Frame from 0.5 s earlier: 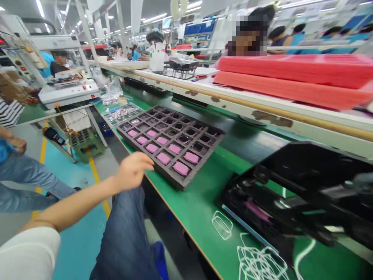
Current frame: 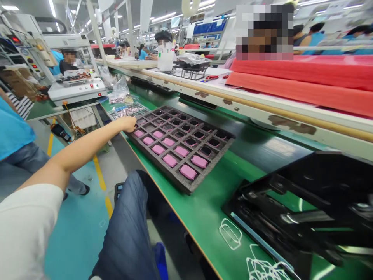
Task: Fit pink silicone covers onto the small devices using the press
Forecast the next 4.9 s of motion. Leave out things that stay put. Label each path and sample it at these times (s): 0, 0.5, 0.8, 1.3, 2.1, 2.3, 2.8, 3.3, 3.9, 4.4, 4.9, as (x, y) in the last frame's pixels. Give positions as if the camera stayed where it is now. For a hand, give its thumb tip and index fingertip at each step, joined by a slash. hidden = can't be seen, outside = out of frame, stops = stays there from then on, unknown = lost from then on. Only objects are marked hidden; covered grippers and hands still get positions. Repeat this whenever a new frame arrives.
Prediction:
small device with yellow battery: (132, 127) (169, 176) (216, 255) (207, 249) (211, 245) (209, 242) (223, 253) outside outside outside outside
thin white liner ring: hidden hidden hidden hidden (230, 265) (294, 278) outside hidden hidden hidden hidden
left hand: (141, 124)/(139, 121) (167, 171)/(176, 169) (228, 259)/(230, 248) (216, 253)/(221, 244) (212, 241)/(222, 239) (212, 238)/(219, 232) (220, 240)/(230, 237) outside outside/(234, 270) unknown

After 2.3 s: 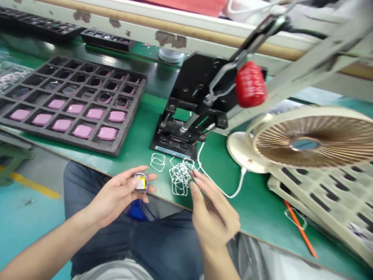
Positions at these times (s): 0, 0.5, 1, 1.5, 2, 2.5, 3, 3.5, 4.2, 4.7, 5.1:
black tweezers: (209, 199) (244, 193) (240, 171) outside outside outside (209, 263) (179, 241) (199, 215) (237, 278) outside
small device with yellow battery: (141, 182) (154, 183) (183, 201) (183, 209) (188, 215) (194, 223) (210, 213) (198, 207) (197, 214) (215, 239) (229, 259)
thin white liner ring: (188, 164) (198, 171) hidden hidden hidden hidden hidden hidden hidden hidden hidden
left hand: (142, 178)/(148, 168) (147, 175)/(156, 166) (173, 187)/(182, 185) (164, 191)/(164, 184) unknown
right hand: (190, 187)/(191, 182) (216, 175)/(213, 174) (224, 160)/(216, 176) outside outside outside (202, 226)/(199, 221) (189, 217)/(182, 207) (177, 216)/(179, 198) (223, 273)/(218, 248) outside

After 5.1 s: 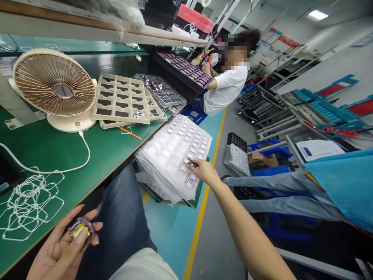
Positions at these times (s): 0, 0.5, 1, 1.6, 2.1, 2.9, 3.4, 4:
black tweezers: (193, 163) (189, 163) (68, 262) (70, 258) outside (32, 248) hidden outside
small device with yellow battery: (62, 238) (86, 227) (19, 263) (17, 269) (12, 260) outside outside outside
pink cover: (188, 162) (175, 163) (32, 251) (23, 263) (15, 257) outside outside outside
right hand: (185, 163)/(189, 164) (171, 164)/(176, 165) (52, 246)/(40, 250) (47, 254)/(29, 262) (54, 251)/(15, 265) outside/(27, 272) unknown

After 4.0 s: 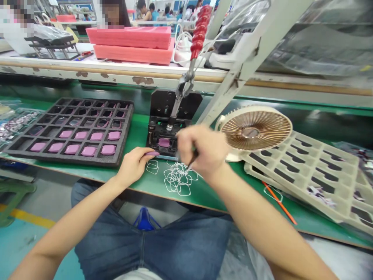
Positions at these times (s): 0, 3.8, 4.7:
black tweezers: (192, 159) hidden (172, 207)
small device with yellow battery: (36, 130) (116, 170) (145, 188)
left hand: (153, 154)/(157, 152) (111, 163)/(118, 159) (152, 188)/(155, 178)

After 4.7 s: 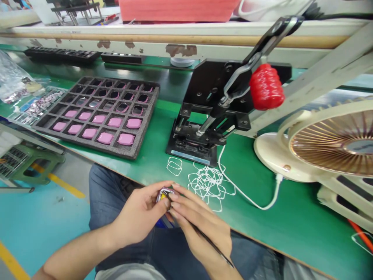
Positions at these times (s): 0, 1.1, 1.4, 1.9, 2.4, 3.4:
black tweezers: (201, 233) (287, 216) outside outside outside (210, 242)
small device with yellow battery: (164, 197) (172, 191) (168, 197) (176, 209) (177, 205) (179, 195)
left hand: (174, 199)/(178, 185) (169, 184)/(173, 174) (168, 191)/(165, 180) (177, 198)/(173, 193) unknown
right hand: (176, 211)/(171, 206) (243, 185)/(236, 184) outside outside outside (191, 205)/(188, 200)

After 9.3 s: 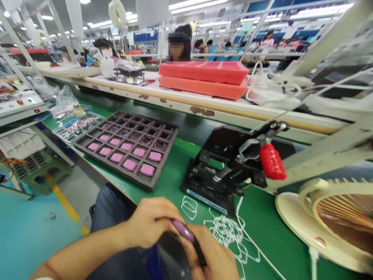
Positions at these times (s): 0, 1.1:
black tweezers: (198, 250) outside
left hand: (181, 229)/(188, 226) (186, 235)/(189, 230)
right hand: (184, 242)/(178, 230) (191, 244)/(188, 232)

